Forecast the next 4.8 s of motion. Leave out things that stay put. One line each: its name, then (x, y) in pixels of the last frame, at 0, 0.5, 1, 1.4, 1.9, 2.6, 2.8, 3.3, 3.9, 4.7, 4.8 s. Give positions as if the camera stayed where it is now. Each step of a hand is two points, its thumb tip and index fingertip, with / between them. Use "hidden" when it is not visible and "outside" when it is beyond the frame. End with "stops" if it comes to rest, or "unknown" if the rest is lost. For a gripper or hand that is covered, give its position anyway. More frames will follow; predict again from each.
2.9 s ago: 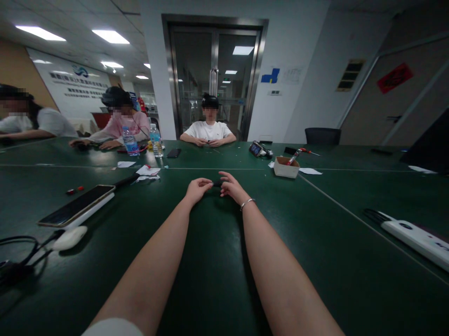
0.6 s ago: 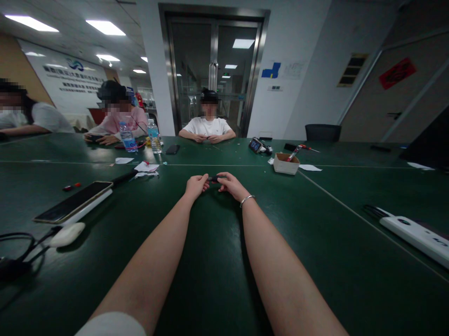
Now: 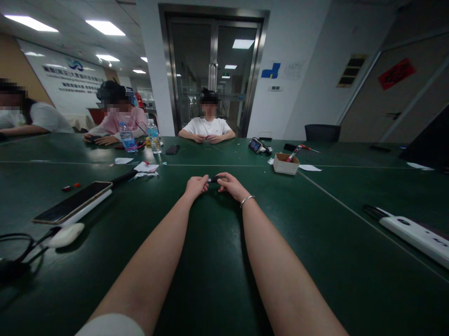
left hand: (209, 175)/(207, 186) (214, 181)/(211, 180) (213, 179)/(211, 178) (210, 177)/(211, 179) (210, 179)/(212, 177) (211, 180)/(211, 177) (211, 181)/(210, 176) (212, 182)/(210, 175) (213, 181)/(211, 179) stops

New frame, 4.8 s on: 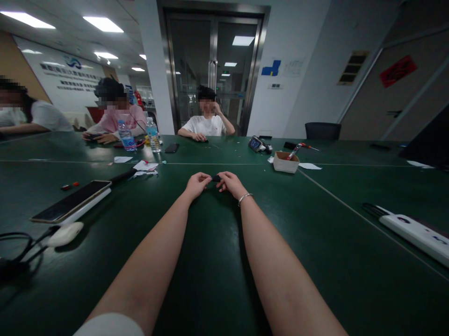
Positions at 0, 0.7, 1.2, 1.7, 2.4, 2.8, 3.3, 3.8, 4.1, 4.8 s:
left hand: (212, 179)/(210, 178) (211, 179)/(210, 178) (212, 178)/(209, 178) (210, 177)/(209, 178) (209, 176)/(208, 178) (209, 175)/(208, 177) (210, 177)/(209, 181) (203, 172)/(204, 183) (206, 173)/(206, 184) (207, 174)/(207, 186)

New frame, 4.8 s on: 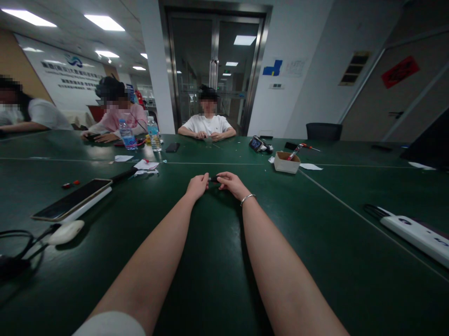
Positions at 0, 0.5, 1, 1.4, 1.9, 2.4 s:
left hand: (208, 173)/(208, 185) (207, 173)/(208, 184) (210, 174)/(210, 182) (211, 176)/(211, 176) stops

